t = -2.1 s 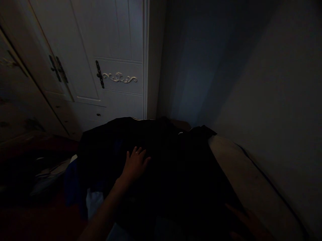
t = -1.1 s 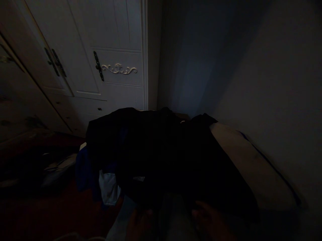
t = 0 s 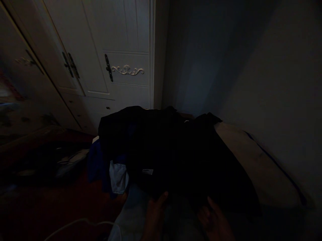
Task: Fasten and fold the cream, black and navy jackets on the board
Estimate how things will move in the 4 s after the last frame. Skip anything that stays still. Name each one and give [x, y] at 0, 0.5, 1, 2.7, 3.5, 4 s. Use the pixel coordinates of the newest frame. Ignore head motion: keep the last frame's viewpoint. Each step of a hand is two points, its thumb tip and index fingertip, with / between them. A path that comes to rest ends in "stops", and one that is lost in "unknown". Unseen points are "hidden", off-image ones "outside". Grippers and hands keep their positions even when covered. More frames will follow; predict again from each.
left hand: [169, 192]/[166, 190] [171, 195]/[171, 195] [170, 198]/[176, 207] [166, 191]/[162, 190] [176, 192]/[174, 194] [176, 196]/[174, 199]
right hand: [205, 199]/[205, 208] [204, 201]/[206, 207] [201, 201]/[207, 207] [203, 203]/[201, 212] [194, 204]/[188, 204] [191, 205]/[190, 206]

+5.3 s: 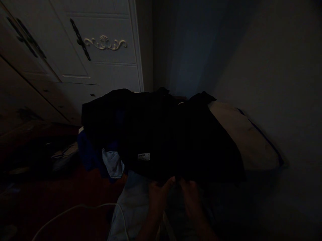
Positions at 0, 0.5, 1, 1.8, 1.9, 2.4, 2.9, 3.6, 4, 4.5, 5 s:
right hand: [176, 174]/[174, 180] [176, 178]/[176, 187] unknown

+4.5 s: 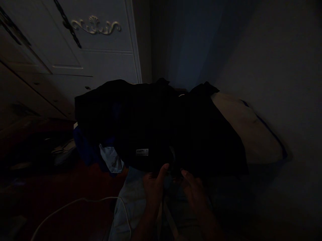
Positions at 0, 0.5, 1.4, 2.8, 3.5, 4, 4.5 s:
left hand: [167, 164]/[166, 169] [166, 164]/[165, 169] [168, 163]/[165, 166] [169, 163]/[165, 163] [169, 167]/[167, 173] [170, 170]/[167, 176] [171, 175]/[166, 180]
right hand: [182, 171]/[179, 171] [180, 172]/[178, 173] [178, 173]/[178, 170] [175, 174]/[178, 165] [175, 172]/[179, 167] stops

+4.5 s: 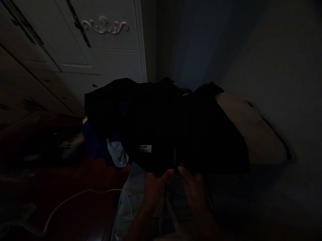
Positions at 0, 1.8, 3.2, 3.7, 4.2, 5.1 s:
left hand: [174, 170]/[169, 174] [136, 155]/[139, 155] [131, 167]/[130, 164] [132, 167]/[134, 165] unknown
right hand: [179, 166]/[180, 165] [183, 168]/[185, 176] [186, 170]/[186, 172] [180, 169]/[180, 178] [180, 169]/[179, 179] [179, 170]/[178, 180]

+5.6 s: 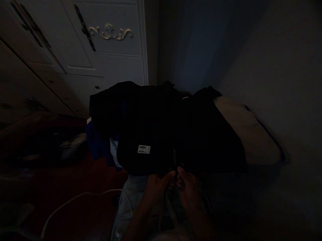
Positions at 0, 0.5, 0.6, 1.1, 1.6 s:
left hand: [176, 171]/[172, 184] [174, 169]/[171, 179] [174, 169]/[172, 178] [175, 168]/[176, 178] [174, 168]/[178, 178]
right hand: [179, 168]/[179, 178] [185, 175]/[183, 192] [187, 172]/[185, 183] [173, 143]/[176, 139] [186, 144]/[187, 142]

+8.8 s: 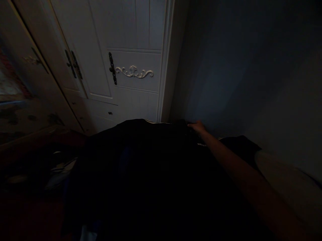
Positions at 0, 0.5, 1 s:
black jacket with white label: [181, 191] [181, 193] [189, 218]
right hand: [187, 125]/[190, 123] [193, 140]/[195, 140] [198, 180]/[193, 170]

